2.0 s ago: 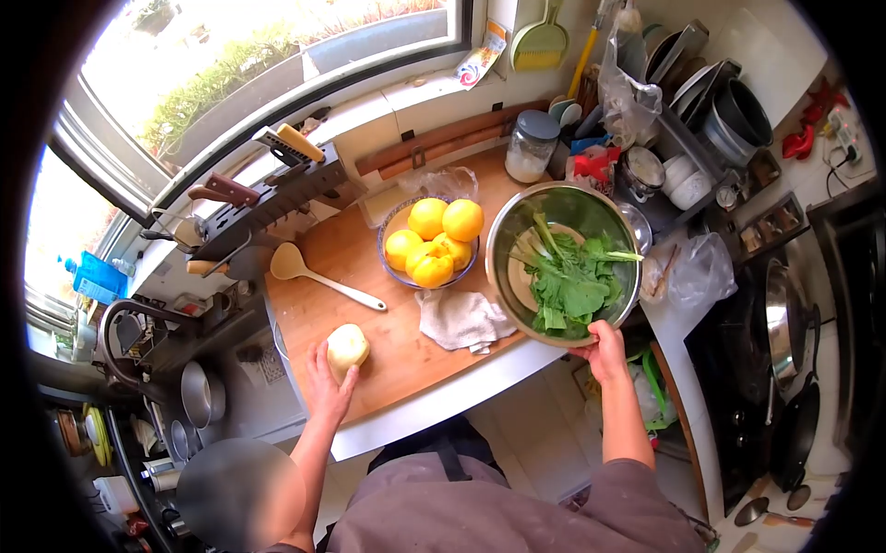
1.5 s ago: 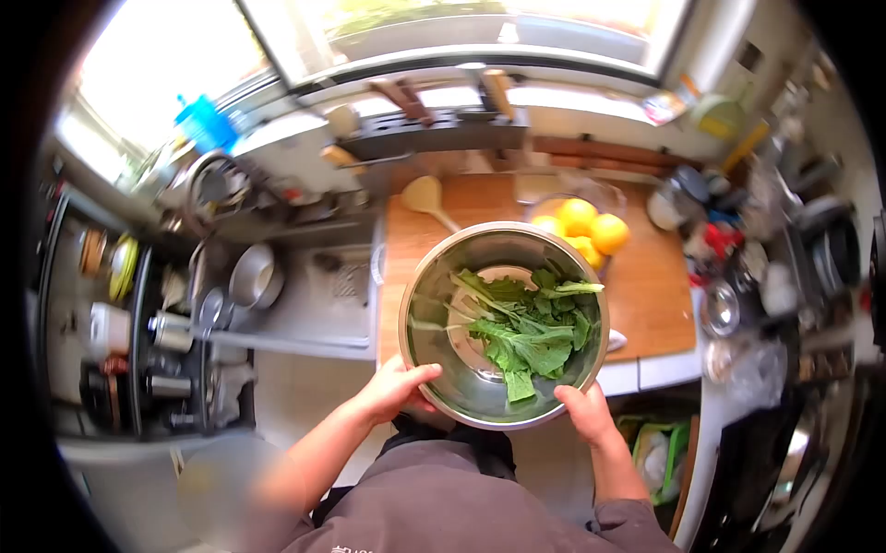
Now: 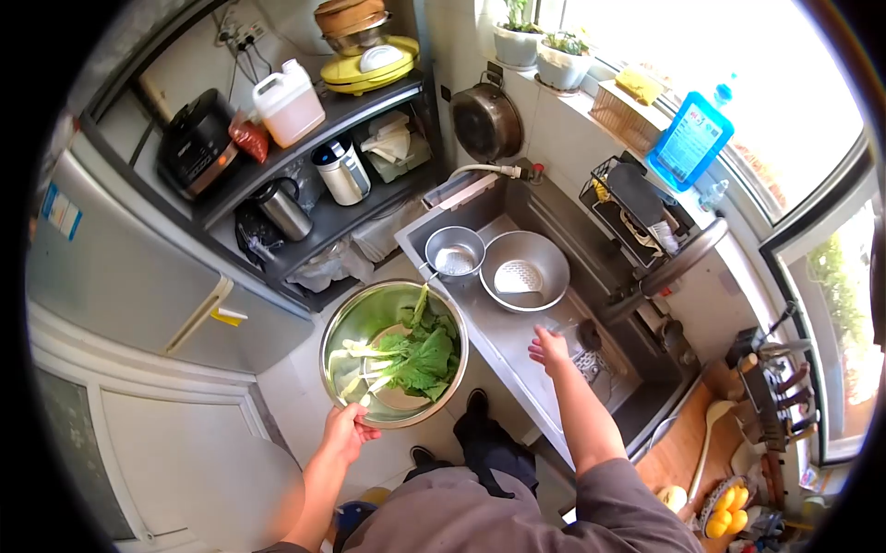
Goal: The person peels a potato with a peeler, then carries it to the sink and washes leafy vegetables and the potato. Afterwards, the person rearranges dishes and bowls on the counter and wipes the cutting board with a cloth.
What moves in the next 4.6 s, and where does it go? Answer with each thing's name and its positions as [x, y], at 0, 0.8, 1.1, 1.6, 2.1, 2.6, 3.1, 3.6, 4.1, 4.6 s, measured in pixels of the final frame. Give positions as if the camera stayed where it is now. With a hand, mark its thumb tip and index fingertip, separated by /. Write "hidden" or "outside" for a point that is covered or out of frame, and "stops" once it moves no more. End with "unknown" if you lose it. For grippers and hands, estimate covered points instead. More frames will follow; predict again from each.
steel bowl of leafy greens: [393, 353] [540, 294] [551, 311] [533, 286] [520, 273] [530, 284] stops
steel colander bowl: [525, 271] [596, 365] [633, 403] [660, 454] outside [649, 489] [650, 453] [664, 458] [670, 451] [676, 440]
bowl of oranges: [725, 510] [725, 510] [725, 510] [725, 510] [725, 510] [725, 510] [725, 508] [722, 529] [728, 546] [727, 546]
left hand: [363, 408]/[366, 407] [486, 325]/[486, 335] [517, 325]/[519, 334] [508, 311]/[512, 317] [502, 293]/[499, 299] [614, 479]/[620, 464] [620, 492]/[620, 475] [635, 495]/[634, 481] [640, 486]/[640, 473] [648, 473]/[648, 462]
right hand: [535, 328]/[538, 333] [616, 400]/[619, 400] [642, 453]/[644, 447] [642, 512]/[635, 505] outside [647, 540]/[642, 531] [718, 531]/[714, 523] [711, 549]/[710, 542] outside [690, 498]/[694, 494]

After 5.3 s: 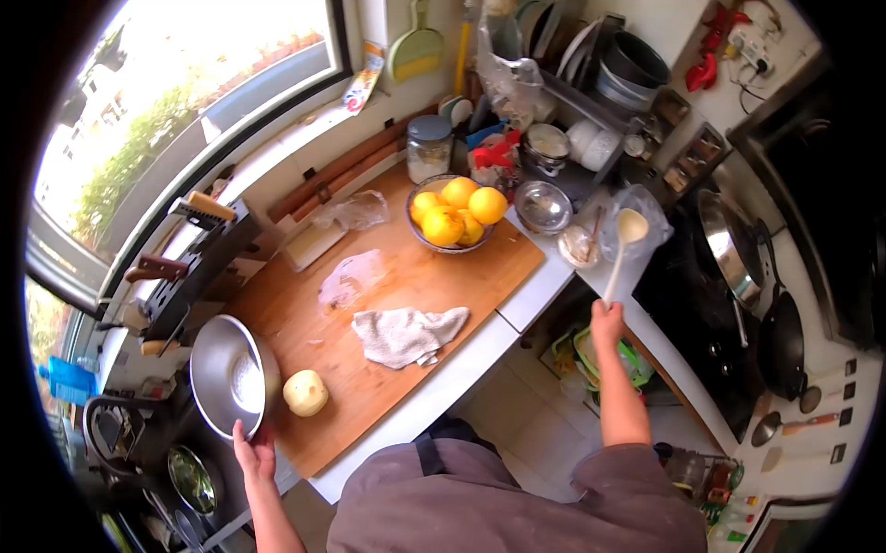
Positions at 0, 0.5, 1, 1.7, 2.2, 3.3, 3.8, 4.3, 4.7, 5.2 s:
peeled potato: [306, 393] [306, 393] [307, 388] [307, 391] [309, 391] [308, 385] [323, 396] [322, 392] [325, 394] [320, 434]
white cloth: [407, 336] [407, 336] [404, 330] [375, 287] [375, 287] [375, 287] [375, 287] [375, 287] [375, 287] [352, 281]
clear plastic tray: [316, 241] [316, 241] [316, 241] [315, 243] [396, 302] [607, 207] [607, 207] [607, 207] [607, 207] hidden
crumpled clear plastic wrap: [356, 212] [356, 212] [356, 212] [356, 212] [356, 212] [356, 212] [354, 216] [632, 208] [627, 211] [622, 215]
left hand: [238, 420]/[248, 416] [325, 427]/[287, 410] [329, 394]/[282, 388] [329, 400]/[281, 393] [330, 402]/[285, 387] [331, 388]/[287, 387] [346, 398]/[300, 401] [345, 398]/[296, 390] [348, 407]/[301, 386] [345, 435]/[300, 430]
right hand: [597, 300]/[605, 306] [599, 271]/[598, 279] [399, 349]/[385, 332] [337, 236]/[339, 241] [443, 292]/[437, 297] [482, 264]/[479, 253] [349, 228]/[351, 221] [623, 217]/[633, 196] [606, 206]/[611, 192] [367, 299]/[349, 286]

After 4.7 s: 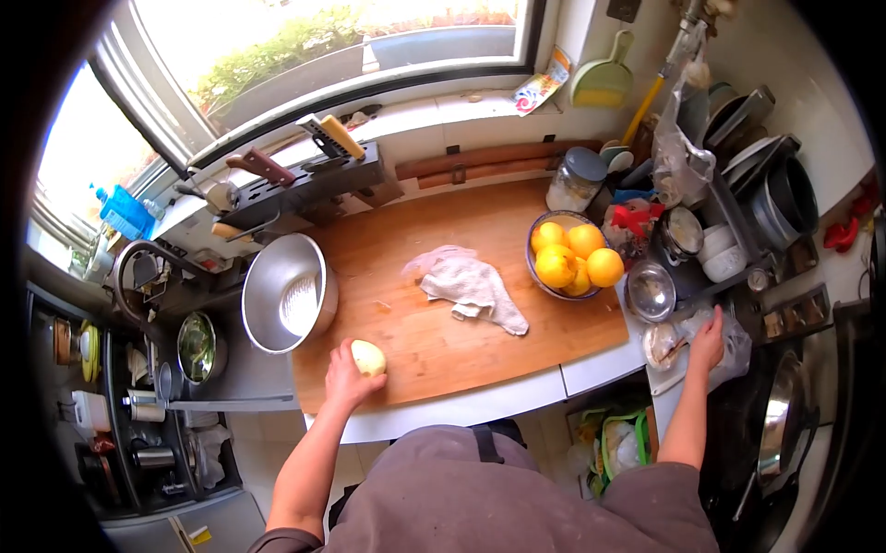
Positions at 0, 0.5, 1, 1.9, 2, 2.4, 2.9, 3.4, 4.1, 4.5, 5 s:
peeled potato: [367, 358] [342, 390] [322, 413] [416, 346] [407, 349] [419, 343] [429, 361] [390, 339] [370, 360] [421, 346] [423, 335]
white cloth: [472, 288] [446, 270] [374, 303] [487, 313] [491, 292] [443, 316] [469, 266] [424, 379] [395, 352] [480, 330] [478, 341]
left hand: [382, 380]/[349, 339] [364, 404]/[326, 376] [342, 421]/[307, 402] [421, 369]/[401, 322] [414, 374]/[393, 327] [430, 370]/[408, 323] [436, 382]/[417, 340] [402, 362]/[377, 317] [388, 384]/[352, 339] [422, 370]/[412, 323] [420, 360]/[413, 310]
right hand: [705, 322]/[716, 312] [453, 295]/[442, 274] [359, 318]/[352, 299] [487, 349]/[483, 327] [492, 322]/[491, 299] [443, 350]/[436, 329] [460, 285]/[461, 266] [434, 397]/[418, 386] [380, 376]/[367, 359] [492, 357]/[487, 337] [490, 371]/[481, 353]

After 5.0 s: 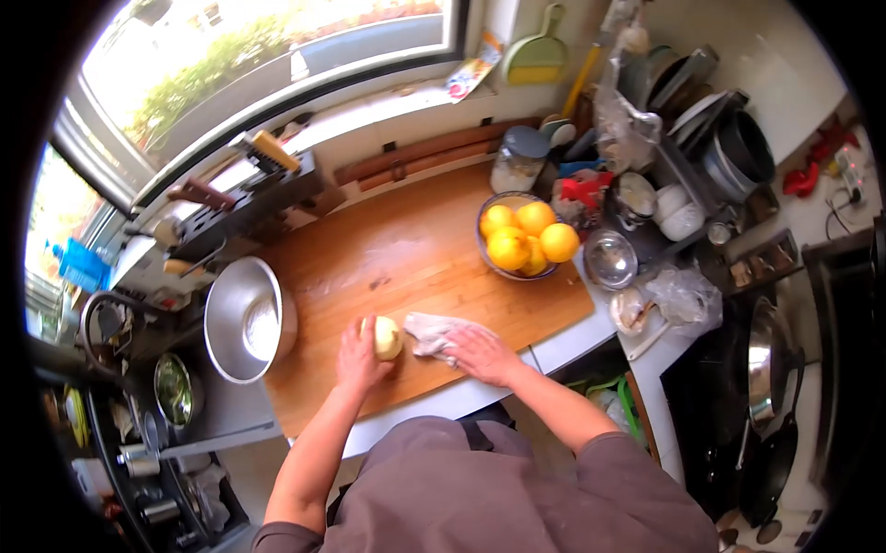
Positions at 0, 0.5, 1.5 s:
white cloth: [443, 336] [531, 310] [531, 310]
right hand: [460, 364]/[447, 347] [577, 170]/[580, 171] [585, 62]/[593, 58]

